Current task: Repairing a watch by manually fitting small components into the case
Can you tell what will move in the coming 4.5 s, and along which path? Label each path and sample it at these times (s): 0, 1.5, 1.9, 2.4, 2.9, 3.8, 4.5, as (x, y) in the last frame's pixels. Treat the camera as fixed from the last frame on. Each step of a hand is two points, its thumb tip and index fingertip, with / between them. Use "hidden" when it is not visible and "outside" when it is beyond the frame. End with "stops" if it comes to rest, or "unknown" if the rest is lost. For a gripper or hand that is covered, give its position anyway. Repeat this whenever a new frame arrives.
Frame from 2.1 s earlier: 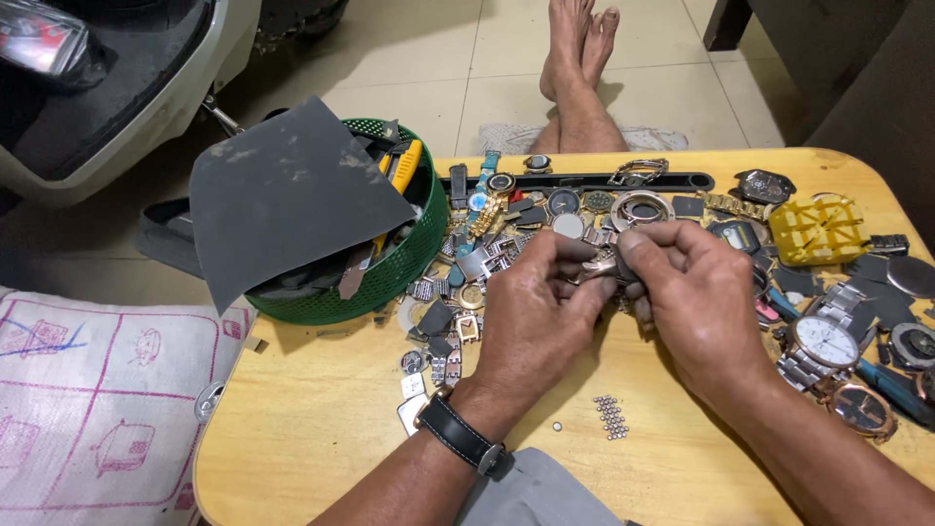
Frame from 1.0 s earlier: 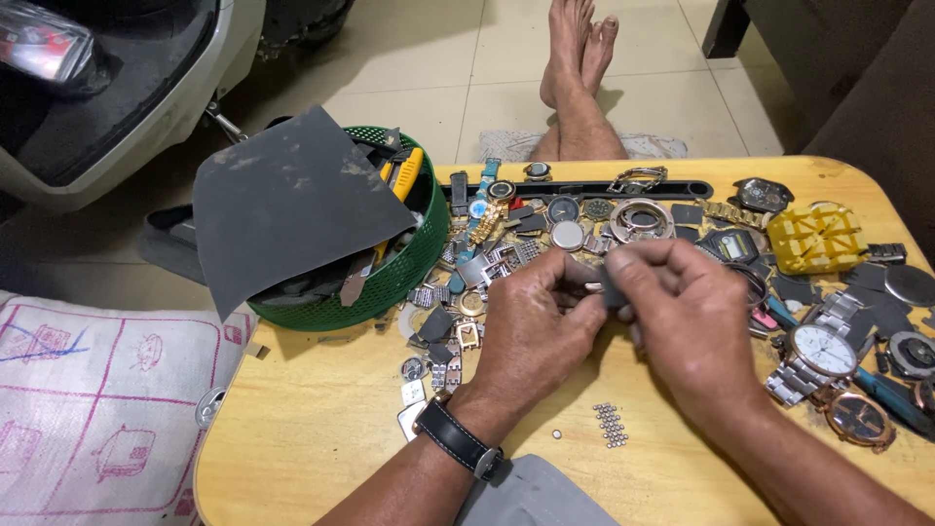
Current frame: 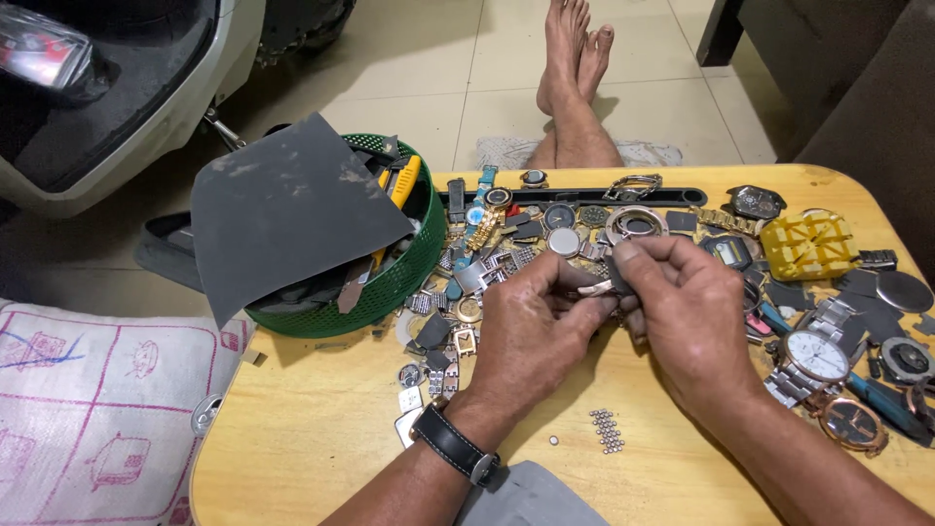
right hand: (623, 260)/(618, 251) (614, 272)/(605, 271) (618, 265)/(628, 245) (612, 272)/(621, 249) (613, 271)/(624, 256) (613, 272)/(626, 251) (626, 266)/(637, 252)

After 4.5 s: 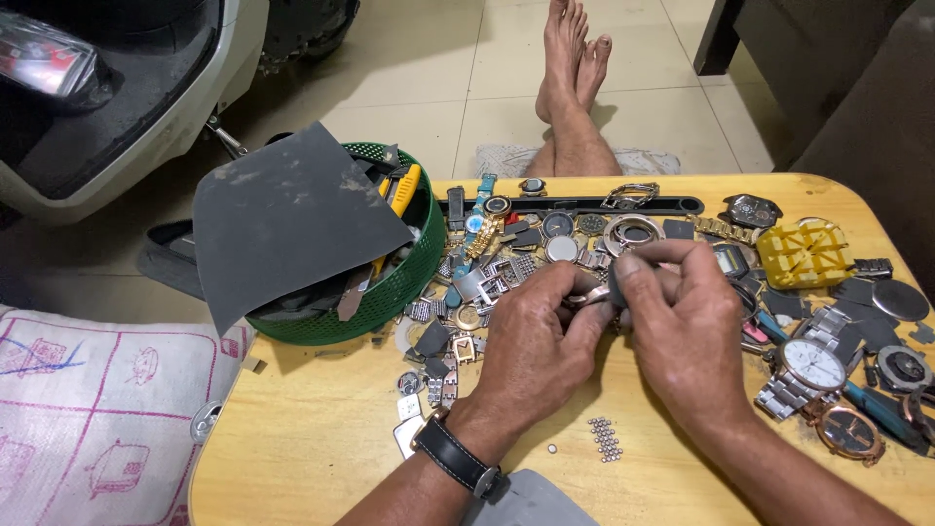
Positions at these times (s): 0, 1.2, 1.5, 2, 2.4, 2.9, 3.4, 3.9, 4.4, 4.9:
left hand: (604, 310)/(596, 311) (607, 305)/(606, 294) (606, 311)/(611, 295) (603, 311)/(606, 298) (604, 311)/(603, 307) (599, 306)/(598, 299) (595, 308)/(596, 301) (601, 311)/(598, 306) stops

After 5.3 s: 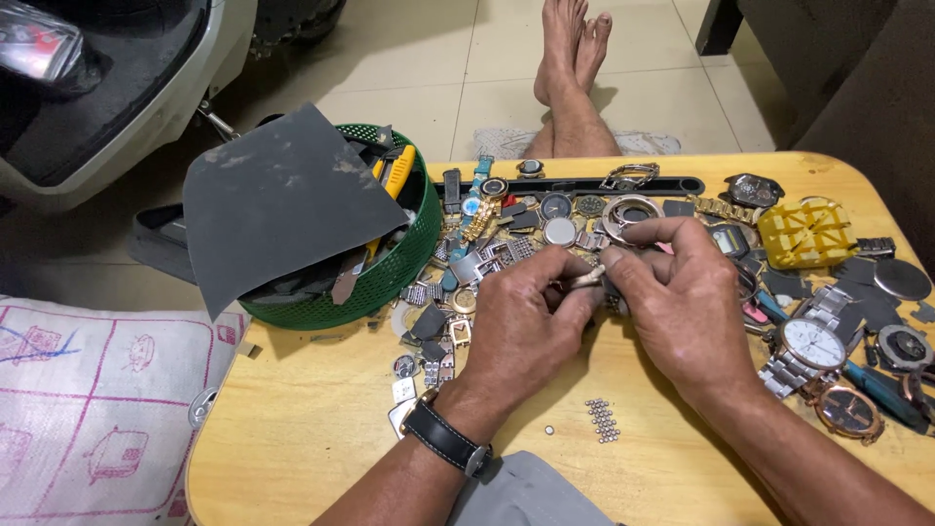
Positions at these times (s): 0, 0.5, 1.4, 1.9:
silver metal watch case: (587, 278) (586, 275) (588, 273) (575, 263)
left hand: (592, 298)/(593, 289) (593, 289)/(590, 288) (598, 289)/(593, 284) (585, 279)/(586, 272)

